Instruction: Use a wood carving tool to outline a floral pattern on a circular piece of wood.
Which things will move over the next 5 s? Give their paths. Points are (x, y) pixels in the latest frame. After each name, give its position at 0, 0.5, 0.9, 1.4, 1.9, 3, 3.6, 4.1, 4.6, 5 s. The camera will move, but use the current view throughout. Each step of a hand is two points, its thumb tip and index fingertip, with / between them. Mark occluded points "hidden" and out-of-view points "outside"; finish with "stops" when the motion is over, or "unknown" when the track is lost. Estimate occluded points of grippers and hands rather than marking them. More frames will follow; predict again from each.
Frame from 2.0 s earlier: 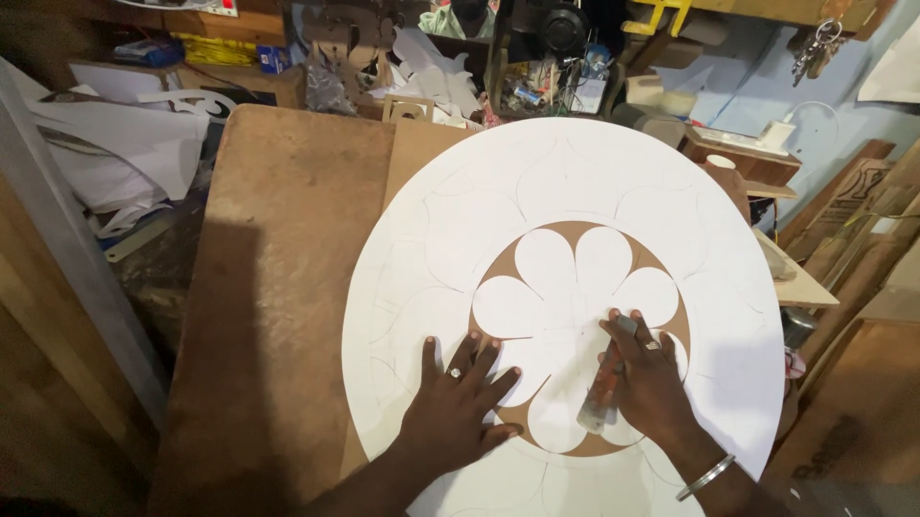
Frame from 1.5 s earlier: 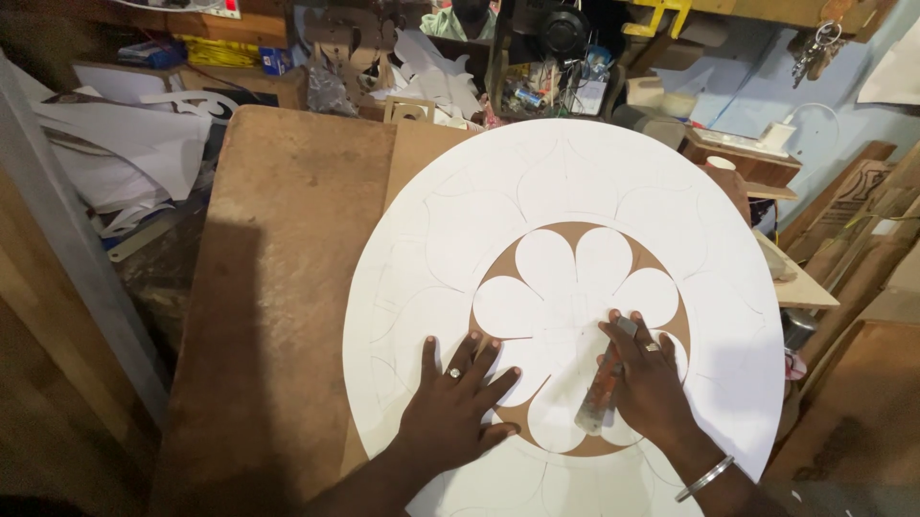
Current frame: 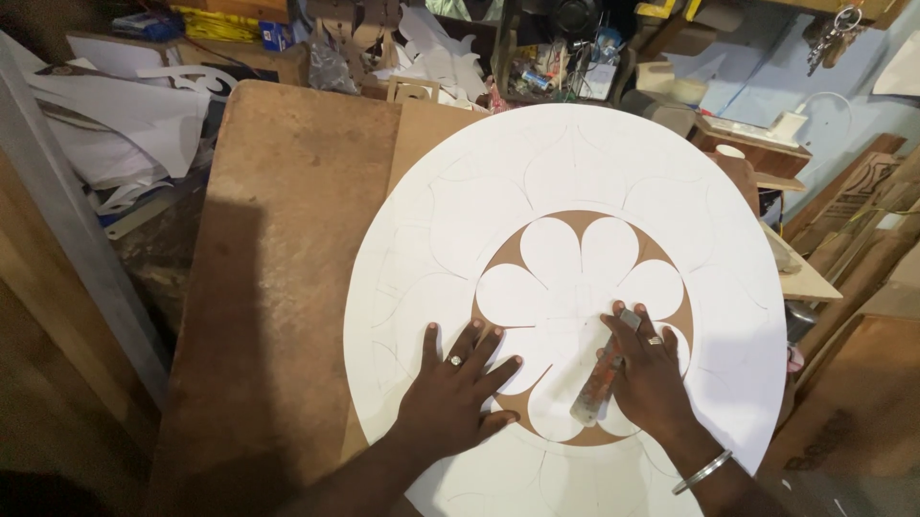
white circular board with floral cutout: (582, 314) (582, 314) (582, 314) (582, 314) (582, 314) (587, 350) (574, 321) (576, 318) (576, 325) (544, 299)
carving knife with taped handle: (602, 369) (602, 369) (603, 371) (604, 376) (605, 386) (611, 412) (597, 370) (599, 378) (569, 335) (544, 313)
left hand: (515, 423)/(512, 360) (515, 424)/(513, 361) (515, 425)/(514, 362) (515, 432)/(514, 369) (518, 440)/(515, 378) (502, 433)/(503, 367) (505, 426)/(502, 363) (506, 386)/(492, 333) (573, 493)/(560, 424) (527, 430)/(523, 371)
right hand: (621, 361)/(607, 320) (623, 365)/(607, 319) (617, 359)/(608, 320) (606, 360)/(606, 326) (609, 372)/(607, 333) (611, 395)/(611, 357) (610, 364)/(603, 316) (618, 373)/(606, 327) (576, 324)/(574, 283) (540, 304)/(529, 266)

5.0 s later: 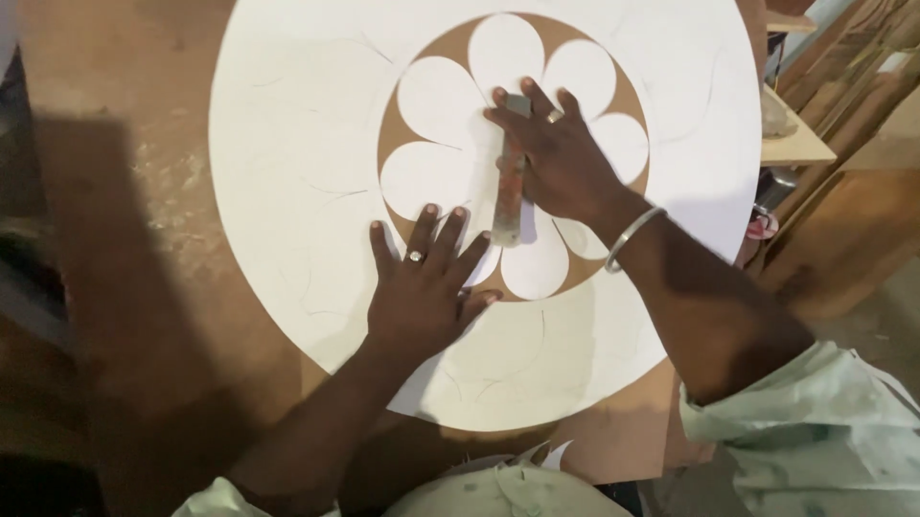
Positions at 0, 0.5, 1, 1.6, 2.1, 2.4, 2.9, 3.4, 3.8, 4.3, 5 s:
white circular board with floral cutout: (510, 155) (513, 153) (511, 150) (509, 187) stops
carving knife with taped handle: (510, 172) (637, 212) (604, 251) (605, 241) (606, 236) (605, 235) (614, 233) (609, 231) (594, 224) (592, 226) (585, 220)
left hand: (495, 302)/(489, 241) (517, 291)/(494, 226) (520, 293)/(493, 227) (491, 252)/(485, 192) (491, 255)/(481, 195) (492, 261)/(479, 193) (498, 273)/(480, 198) (497, 301)/(481, 233) stops
right hand: (505, 162)/(490, 113) (605, 192)/(571, 168) (556, 221)/(554, 197) (561, 213)/(556, 190) (558, 214)/(547, 198) (560, 212)/(548, 194) (562, 212)/(556, 196) (550, 230)/(544, 239) (543, 230)/(540, 238) (539, 231)/(536, 242) (535, 233)/(535, 239)

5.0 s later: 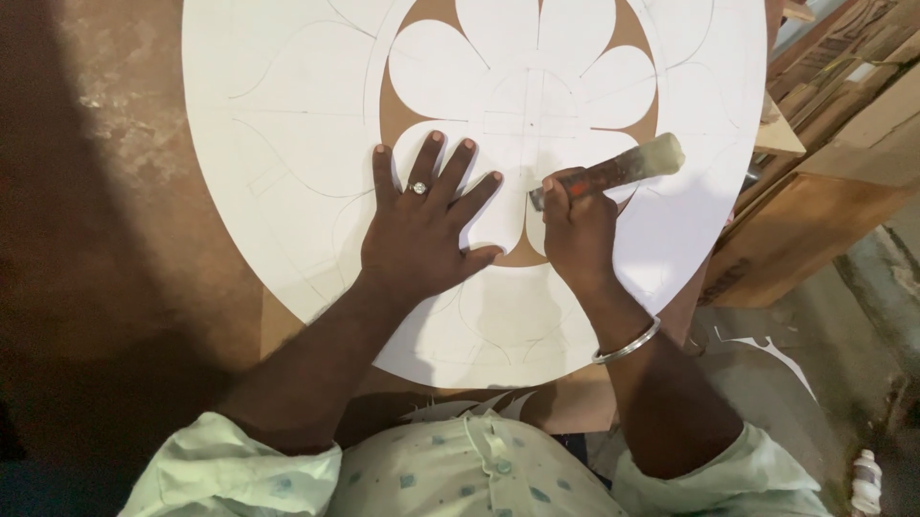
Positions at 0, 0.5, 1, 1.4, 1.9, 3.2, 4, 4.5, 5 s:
carving knife with taped handle: (607, 175) (605, 176) (602, 178) (600, 179) (597, 182) (593, 195) (589, 203) (587, 205) (584, 208)
right hand: (550, 181)/(546, 188) (549, 182)/(546, 188) (547, 186)/(544, 190) (548, 189)/(543, 193) (546, 192)/(541, 194) (543, 204)/(539, 209) (538, 212)/(535, 215) (537, 220)/(535, 220) (533, 225)/(540, 237)

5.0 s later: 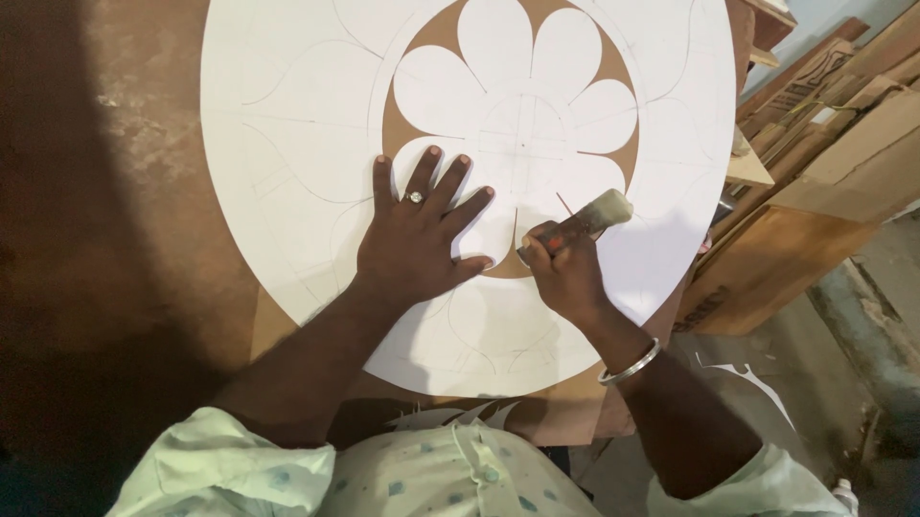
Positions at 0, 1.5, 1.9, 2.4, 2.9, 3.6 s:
carving knife with taped handle: (575, 228) (594, 235) (591, 230) (586, 229) (591, 247) (598, 240)
right hand: (525, 243)/(531, 255) (542, 227)/(536, 234) (541, 224)/(535, 231) (539, 224)/(537, 235) (541, 234)/(537, 228) (548, 223)/(549, 209)

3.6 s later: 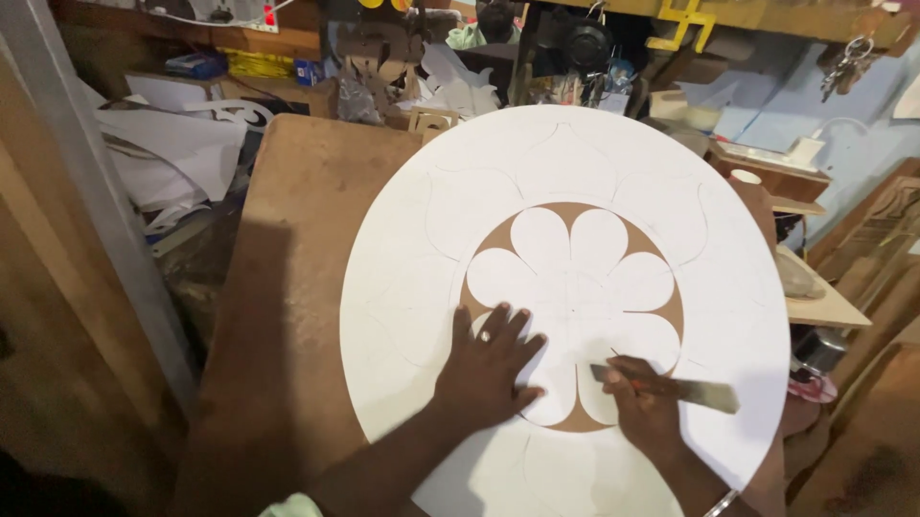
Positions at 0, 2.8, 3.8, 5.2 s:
white circular board with floral cutout: (574, 310) (574, 310) (564, 341) (571, 385)
carving knife with taped handle: (664, 386) hidden (650, 424) (614, 438)
left hand: (540, 398)/(538, 336) (550, 120)/(545, 54) (525, 458)/(522, 383) (512, 341)/(510, 301)

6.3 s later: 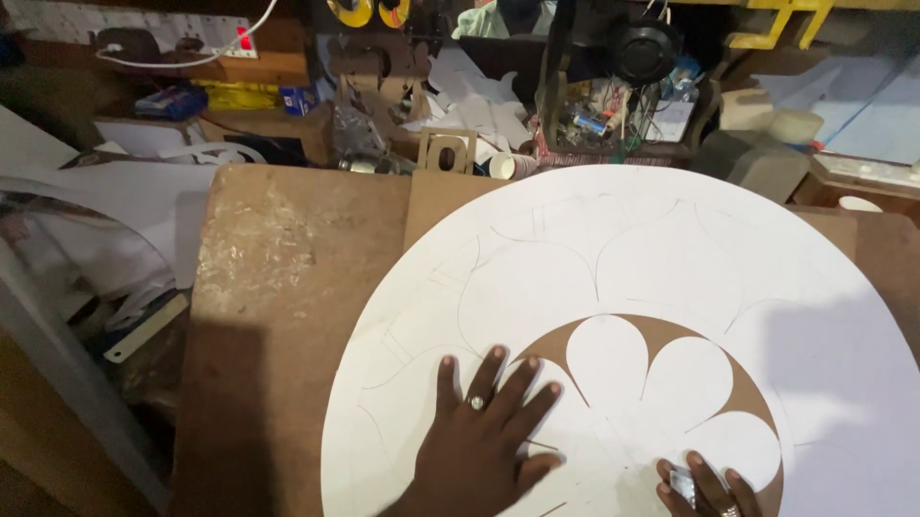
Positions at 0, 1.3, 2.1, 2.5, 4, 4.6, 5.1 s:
white circular board with floral cutout: (630, 457) (638, 482) (633, 454) (628, 450) (635, 396) (649, 453) (656, 459)
carving knife with taped handle: (684, 491) outside outside outside (723, 379) (780, 425) (779, 360)
left hand: (558, 462)/(550, 388) outside (583, 450)/(589, 372) (598, 444)/(603, 359) (594, 389)/(561, 319) (604, 400)/(585, 323) (605, 406)/(586, 330)
right hand: (667, 494)/(664, 465) outside/(680, 509) outside/(681, 490) (677, 516)/(679, 489) (702, 353)/(688, 311) (691, 391)/(675, 380) (687, 354)/(677, 362)

